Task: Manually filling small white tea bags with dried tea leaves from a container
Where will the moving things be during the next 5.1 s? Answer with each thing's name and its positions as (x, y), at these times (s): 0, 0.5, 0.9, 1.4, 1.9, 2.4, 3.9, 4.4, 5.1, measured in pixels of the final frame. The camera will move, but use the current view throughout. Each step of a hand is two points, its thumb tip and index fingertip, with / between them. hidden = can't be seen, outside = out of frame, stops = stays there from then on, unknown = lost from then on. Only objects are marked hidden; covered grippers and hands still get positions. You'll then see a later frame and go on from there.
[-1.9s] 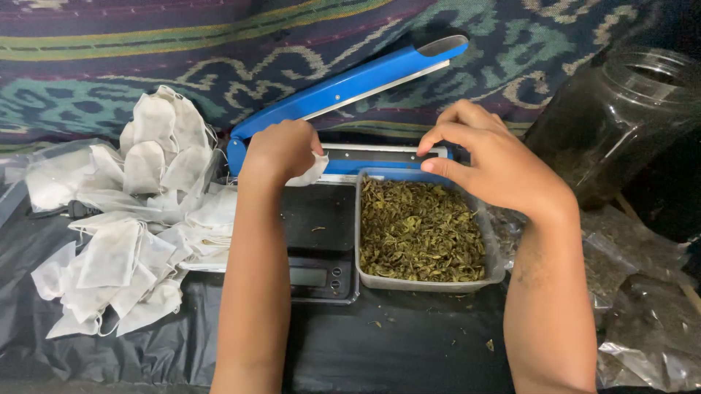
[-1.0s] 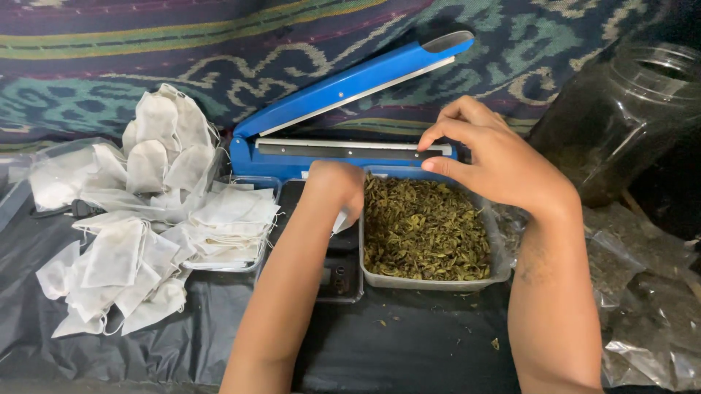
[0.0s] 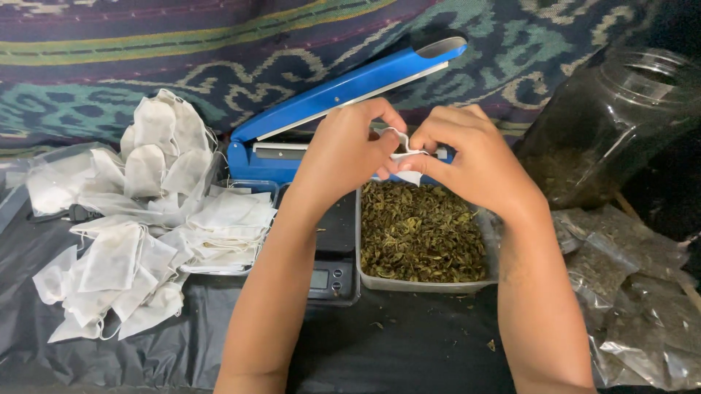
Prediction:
filled white drawstring tea bag: (404, 163) (406, 189) (397, 185) (417, 187) (410, 174) (383, 161) (134, 129) (121, 121) (134, 128)
left hand: (394, 135)/(400, 139) (441, 181)/(449, 113) (426, 162)/(442, 134) (440, 146)/(439, 153) (420, 143)/(427, 145) (400, 136)/(404, 144) (117, 127)/(124, 115) (136, 162)/(68, 125) (254, 182)/(246, 176)
right hand: (398, 164)/(422, 163) (417, 162)/(421, 160) (433, 146)/(439, 157) (445, 139)/(450, 153) (449, 119)/(458, 138) (503, 84)/(500, 103) (455, 104)/(453, 94) (462, 104)/(459, 92) (462, 109)/(456, 111)

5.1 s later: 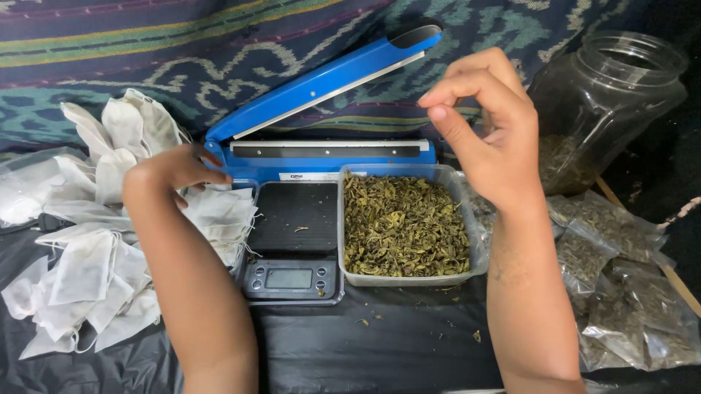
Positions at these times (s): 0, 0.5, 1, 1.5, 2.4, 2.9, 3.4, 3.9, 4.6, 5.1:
white drawstring tea bag: (222, 212) (222, 212) (222, 216) (221, 178) (399, 132) (403, 194) (420, 195) (420, 177) (413, 179) (417, 198)
left hand: (231, 183)/(223, 176) (225, 209)/(230, 196) (223, 203)/(225, 203) (203, 150)/(227, 152) (350, 152)/(348, 177) (400, 165)/(411, 151) (397, 157)/(396, 156) (390, 146)/(395, 142) (399, 150)/(396, 152) (400, 163)/(402, 168)
right hand: (433, 100)/(427, 102) (424, 119)/(420, 116) (433, 112)/(428, 112) (441, 110)/(437, 109) (419, 126)/(440, 130) (395, 157)/(389, 137) (408, 144)/(412, 82) (406, 149)/(402, 133) (408, 136)/(414, 144) (415, 170)/(432, 173)

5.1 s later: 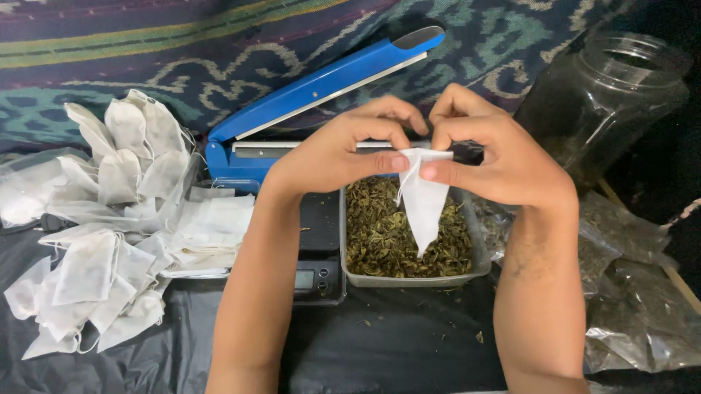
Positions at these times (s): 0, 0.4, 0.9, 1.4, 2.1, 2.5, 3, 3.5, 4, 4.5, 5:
white drawstring tea bag: (424, 197) (400, 191) (393, 173) (392, 140) (391, 138) (378, 134) (367, 155) (366, 159) (367, 169) (379, 184) (368, 167)
left hand: (406, 162)/(408, 167) (408, 162)/(407, 164) (408, 177)/(416, 95) (409, 159)/(418, 90) (410, 157)/(413, 132) (394, 157)/(384, 128) (377, 179)/(363, 135) (371, 188)/(372, 138) (367, 202)/(380, 158) (387, 214)/(399, 176) (382, 193)/(380, 165)
right hand: (420, 169)/(437, 172) (414, 178)/(399, 169) (409, 166)/(405, 163) (414, 154)/(402, 145) (421, 144)/(422, 142) (419, 165)/(413, 151) (396, 243)/(409, 219) (395, 249)/(401, 239) (400, 186)/(398, 183) (403, 172)/(398, 163) (379, 245)/(386, 229)

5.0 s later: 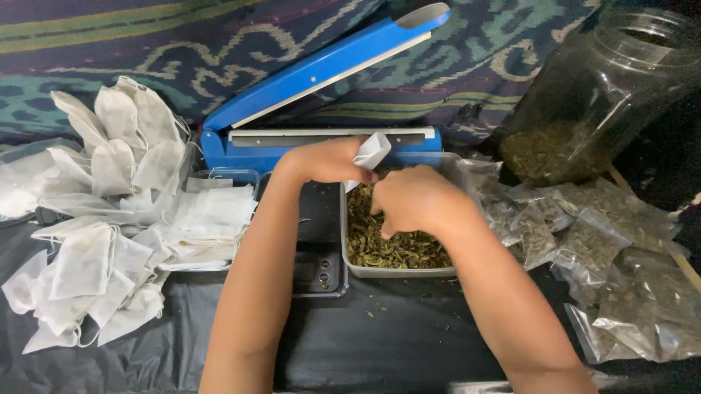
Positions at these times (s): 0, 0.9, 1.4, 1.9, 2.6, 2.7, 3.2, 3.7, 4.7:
white drawstring tea bag: (369, 154) (374, 169) (375, 169) (378, 165) (382, 150) (379, 143) (380, 151) (382, 164) (377, 157)
left hand: (383, 182)/(382, 153) (383, 196)/(391, 165) (389, 191)/(398, 162) (387, 191)/(395, 164) (387, 179)/(398, 148) (387, 168)/(392, 133) (384, 176)/(398, 141) (382, 194)/(396, 157) (385, 181)/(389, 148)
right hand: (380, 235)/(388, 219) (408, 156)/(412, 142) (401, 160)/(398, 148) (415, 153)/(413, 155) (419, 147)/(419, 141) (425, 174)/(424, 173) (392, 231)/(399, 221) (417, 147)/(413, 133) (413, 200)/(408, 197)

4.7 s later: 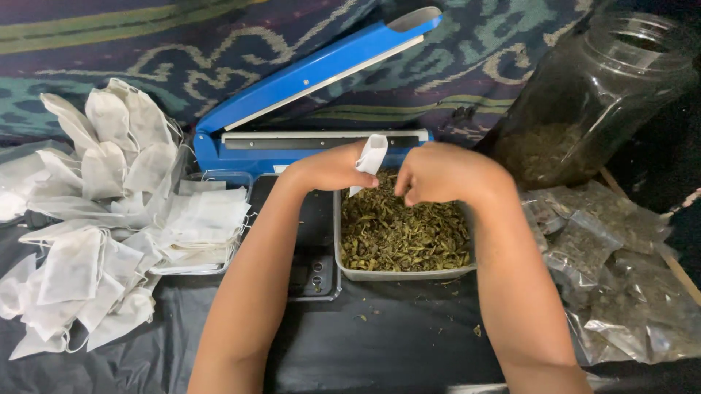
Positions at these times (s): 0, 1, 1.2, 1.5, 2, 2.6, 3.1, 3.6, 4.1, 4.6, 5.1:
white drawstring tea bag: (370, 159) (378, 170) (377, 172) (376, 165) (397, 164) (385, 168) (396, 146) (392, 149) (391, 152) (360, 105) (361, 109)
left hand: (378, 183)/(383, 150) (386, 196)/(391, 166) (390, 196)/(394, 170) (392, 188)/(398, 170) (381, 191)/(413, 149) (395, 196)/(424, 175) (405, 180)/(416, 133) (407, 167)/(420, 148) (401, 186)/(425, 144) (389, 118)/(389, 103) (384, 122)/(387, 113)
right hand: (406, 203)/(401, 200) (403, 155)/(399, 146) (397, 159)/(389, 147) (408, 146)/(394, 149) (397, 142)/(405, 139) (384, 148)/(391, 146) (395, 141)/(394, 137) (403, 143)/(396, 145) (403, 146)/(395, 149) (396, 200)/(396, 183) (387, 244)/(388, 233)

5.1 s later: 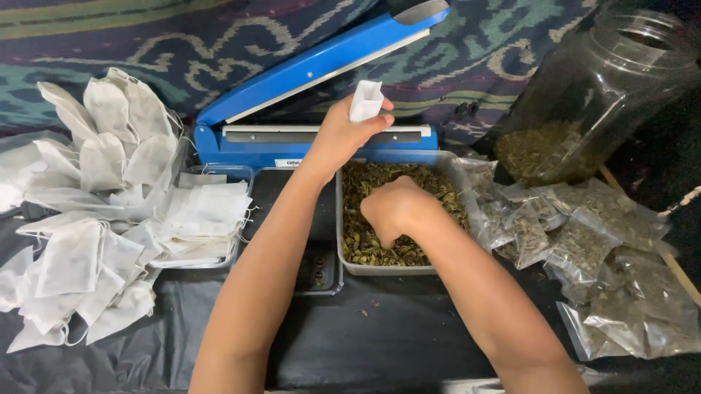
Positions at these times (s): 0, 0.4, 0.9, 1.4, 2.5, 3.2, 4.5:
white drawstring tea bag: (366, 104) (371, 114) (395, 171) (393, 162) (384, 160) (395, 162) (393, 167)
left hand: (390, 117)/(392, 108) (397, 134)/(393, 120) (410, 199)/(413, 182) (410, 196)/(410, 181) (407, 185)/(405, 168) (419, 187)/(416, 178) (413, 153)/(424, 160)
right hand: (389, 240)/(391, 230) (398, 217)/(398, 208) (427, 161)/(415, 159) (443, 158)/(437, 163) (430, 151)/(424, 135) (424, 149)/(405, 132) (403, 145)/(408, 154)

